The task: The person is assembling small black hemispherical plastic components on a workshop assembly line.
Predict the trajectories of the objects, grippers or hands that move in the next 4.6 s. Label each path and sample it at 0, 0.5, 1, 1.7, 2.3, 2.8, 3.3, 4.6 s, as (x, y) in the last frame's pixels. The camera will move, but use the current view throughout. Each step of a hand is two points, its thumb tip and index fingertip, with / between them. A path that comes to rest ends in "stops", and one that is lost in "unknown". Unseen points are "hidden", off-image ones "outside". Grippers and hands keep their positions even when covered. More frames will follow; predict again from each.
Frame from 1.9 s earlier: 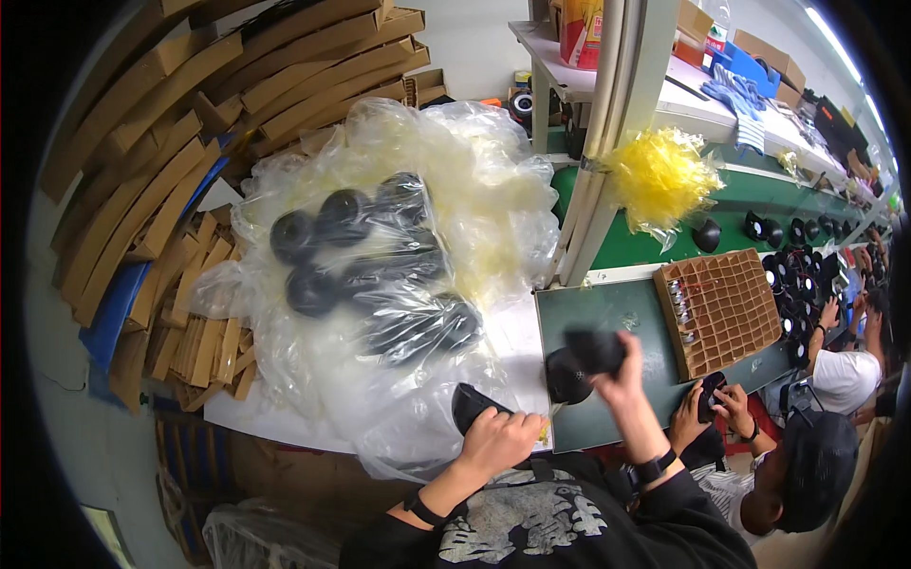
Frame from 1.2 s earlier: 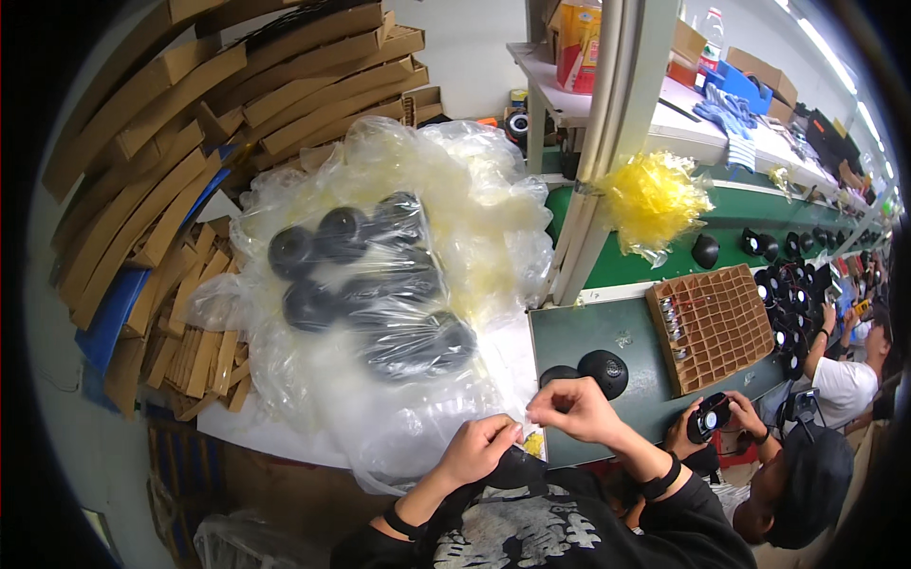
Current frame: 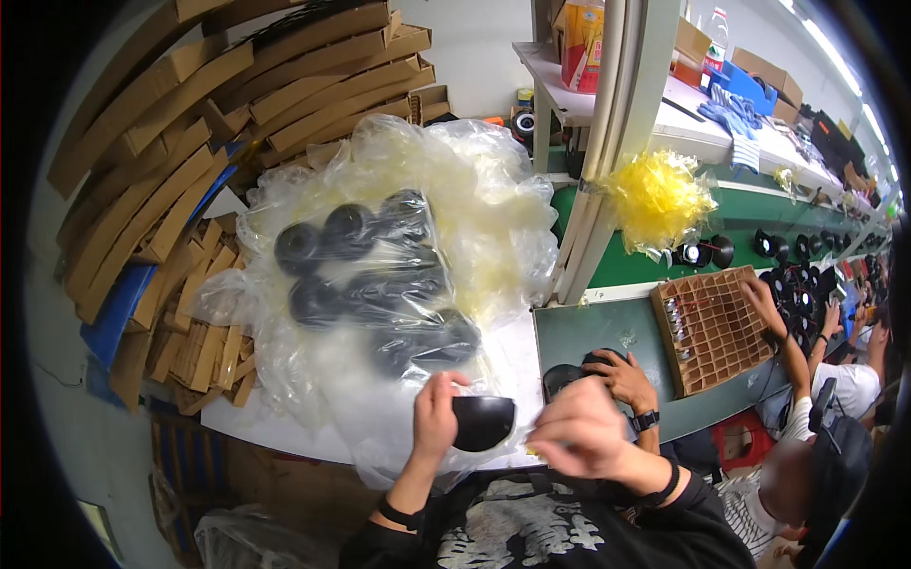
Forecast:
black plastic half shell: (483, 422) (470, 442) (536, 419) (603, 321) (637, 258) (637, 258) (637, 258) hidden
round black plastic shell: (370, 296) (370, 296) (370, 296) (370, 296) (463, 383) (476, 406) (493, 408) (465, 405)
left hand: (440, 376)/(463, 385) (423, 393)/(454, 408) (477, 424)/(481, 421) (403, 377)/(388, 369) (443, 409)/(442, 408) (456, 435)/(457, 422) (465, 432)/(463, 421) (449, 441)/(440, 424)
right hand: (532, 440)/(537, 437) (691, 195)/(728, 187) (528, 434)/(540, 384) (664, 274)/(660, 275) (554, 370)/(553, 373) (520, 421)/(531, 408) (534, 416)/(541, 413) (506, 412)/(518, 409)

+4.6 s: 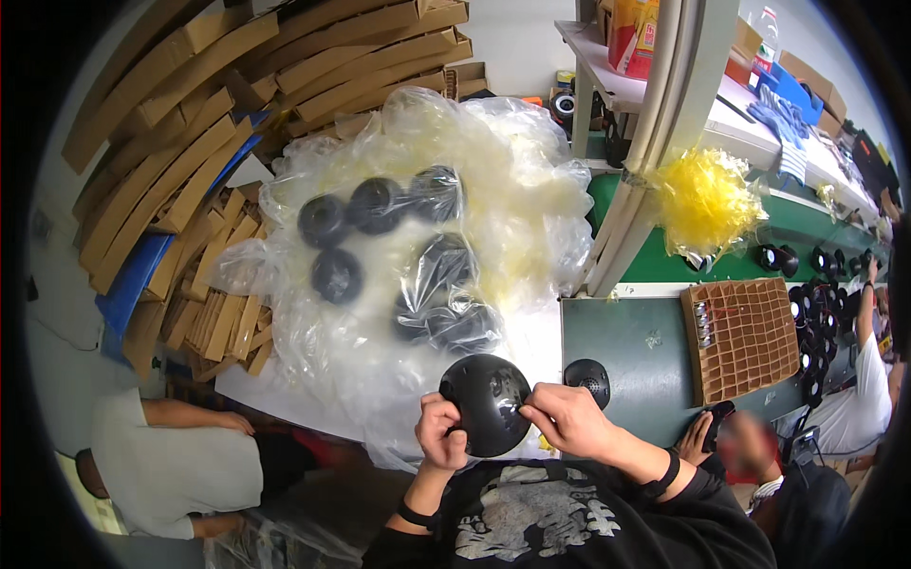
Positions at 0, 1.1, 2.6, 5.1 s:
round black plastic shell: (484, 405) (522, 394) (479, 411) (540, 374)
left hand: (462, 436)/(455, 415) (524, 387)/(499, 359) (452, 400)/(444, 366) (498, 353)/(520, 344)
right hand: (525, 411)/(537, 408) (548, 425)/(557, 441) (725, 231)/(714, 274) (632, 382)/(633, 383)

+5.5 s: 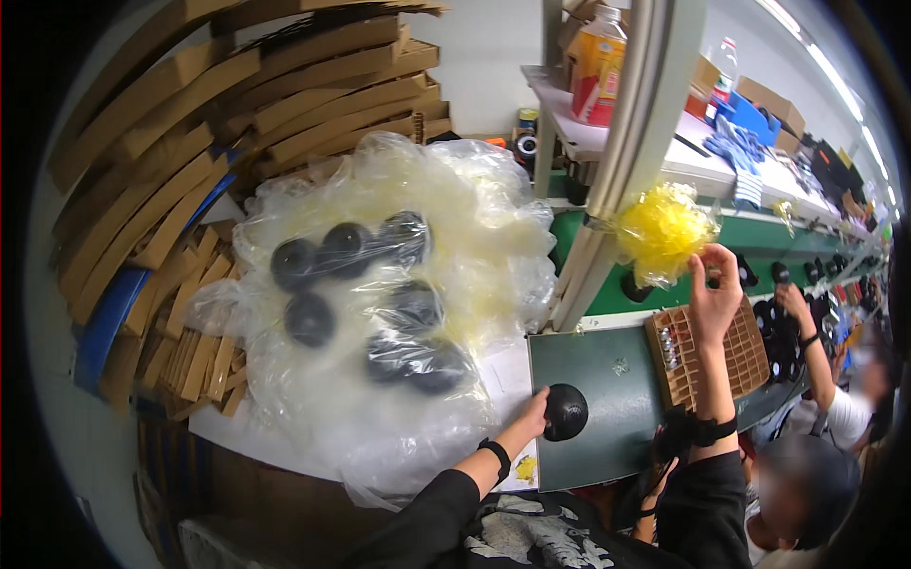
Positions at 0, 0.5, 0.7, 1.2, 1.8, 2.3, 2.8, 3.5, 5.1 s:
round black plastic shell: (390, 357) (390, 357) (390, 357) (384, 376) (443, 468) (486, 402) (493, 414) (487, 465) (462, 424)
left hand: (544, 385)/(556, 392) (436, 432)/(435, 431) (401, 397)/(387, 373) (409, 391)/(361, 378) (435, 505)/(423, 437) (443, 411)/(449, 391) (485, 408)/(466, 388) (453, 454)/(455, 429) (415, 399)/(426, 419)
right hand: (696, 258)/(708, 247) (661, 340)/(675, 316) (556, 428)/(557, 405) (508, 470)/(508, 452) (482, 493)/(456, 425) (499, 450)/(522, 420) (513, 457)/(515, 448) (627, 340)/(692, 296) (596, 322)/(595, 321)

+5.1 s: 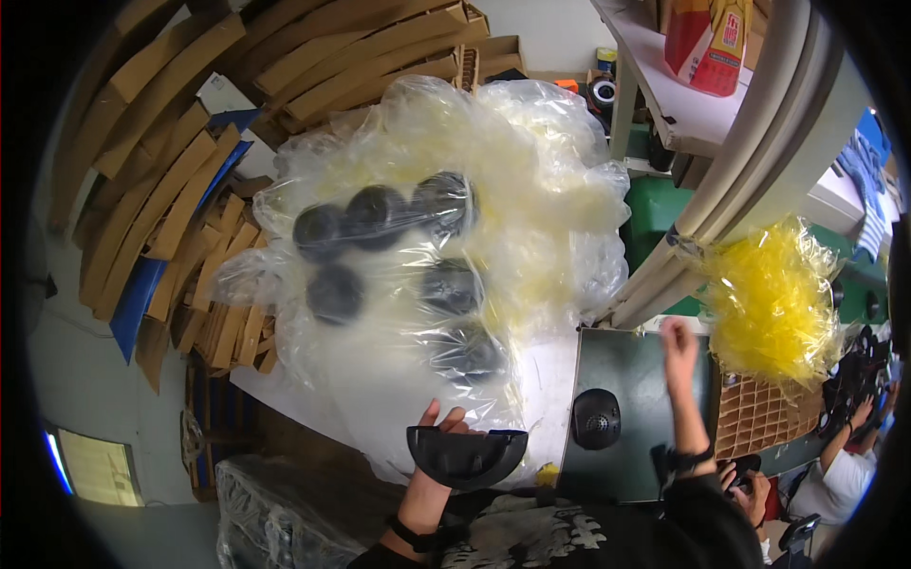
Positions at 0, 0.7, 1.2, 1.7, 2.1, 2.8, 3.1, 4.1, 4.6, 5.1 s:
round black plastic shell: (467, 455) (509, 396) (548, 475) (657, 429) (650, 448) hidden hidden hidden hidden hidden
round black plastic shell: (464, 353) (464, 353) (464, 353) (464, 353) (472, 365) (441, 489) (421, 523) (478, 482) (483, 561) (713, 417)
left hand: (431, 403)/(438, 429) (463, 375)/(494, 361) (528, 451)/(549, 454) (464, 363)/(470, 355) (478, 383)/(474, 367) (429, 457)/(430, 449) (382, 485)/(410, 457) (480, 480)/(462, 436) (447, 519)/(488, 481) (486, 476)/(497, 508)
right hand: (665, 327)/(664, 322) (812, 321)/(840, 313) (539, 503)/(560, 453) (653, 422)/(694, 414) (542, 475)/(547, 459) (493, 505)/(498, 474) (467, 529)/(480, 456) (796, 337)/(814, 340) outside/(490, 524) (731, 421)/(743, 398)

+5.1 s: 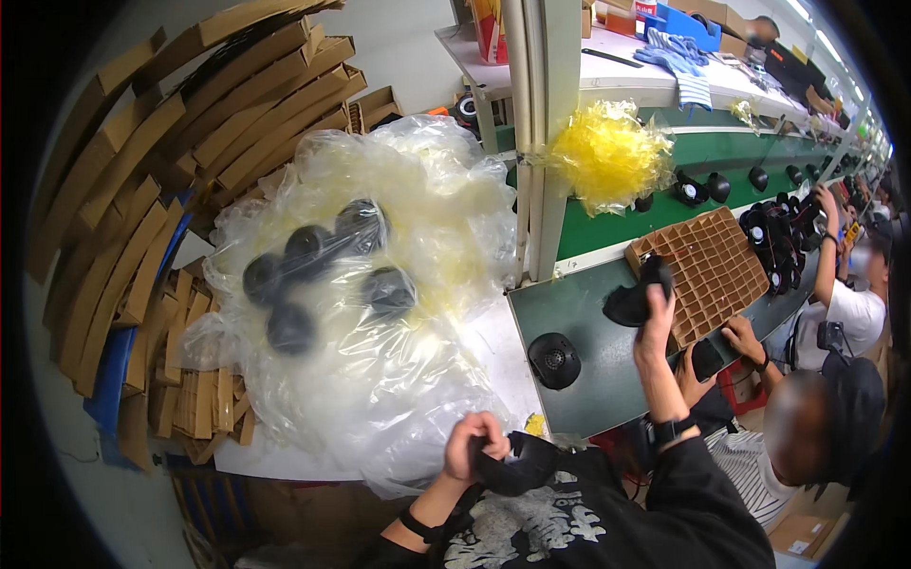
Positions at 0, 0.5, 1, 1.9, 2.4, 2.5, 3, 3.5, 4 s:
round black plastic shell: (638, 294) (605, 353) stops
black plastic half shell: (512, 464) (462, 428) (448, 437) (617, 254) hidden hidden hidden hidden hidden
round black plastic shell: (389, 293) (389, 293) (389, 293) (389, 293) (388, 294) (383, 298) (437, 430) (437, 443) (491, 419)
left hand: (465, 413)/(491, 442) (410, 389)/(427, 408) (389, 402)/(407, 424) (418, 376)/(413, 350) (405, 321)/(400, 299) (408, 321)/(400, 304) (427, 431)/(425, 428) (432, 439)/(426, 429) (498, 405)/(492, 389)
right hand: (653, 288)/(658, 273) (529, 406)/(531, 401) (612, 150)/(666, 102) (623, 242)/(619, 245) (609, 231)/(613, 229) (600, 232)/(609, 225) (492, 437)/(494, 431) (468, 466)/(473, 447) (588, 386)/(581, 397)

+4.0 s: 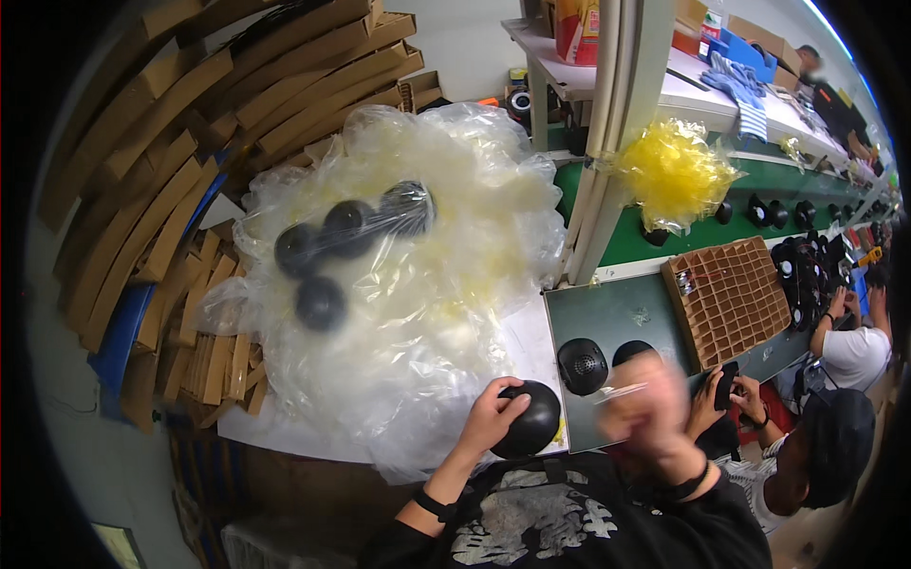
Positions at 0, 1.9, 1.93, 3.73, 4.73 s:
round black plastic shell: (524, 418) (502, 382) (502, 380) (612, 309) (612, 306)
round black plastic shell: (320, 303) (320, 303) (320, 303) (320, 303) (337, 324)
left hand: (531, 404)/(526, 388) (446, 353)/(466, 365) (448, 351)/(468, 364) (358, 331)/(336, 309) (362, 348)/(343, 322)
right hand: (641, 398)/(629, 407) (616, 264)/(607, 268) (610, 274)/(596, 277) (617, 293)/(637, 295) (569, 372)/(575, 352)

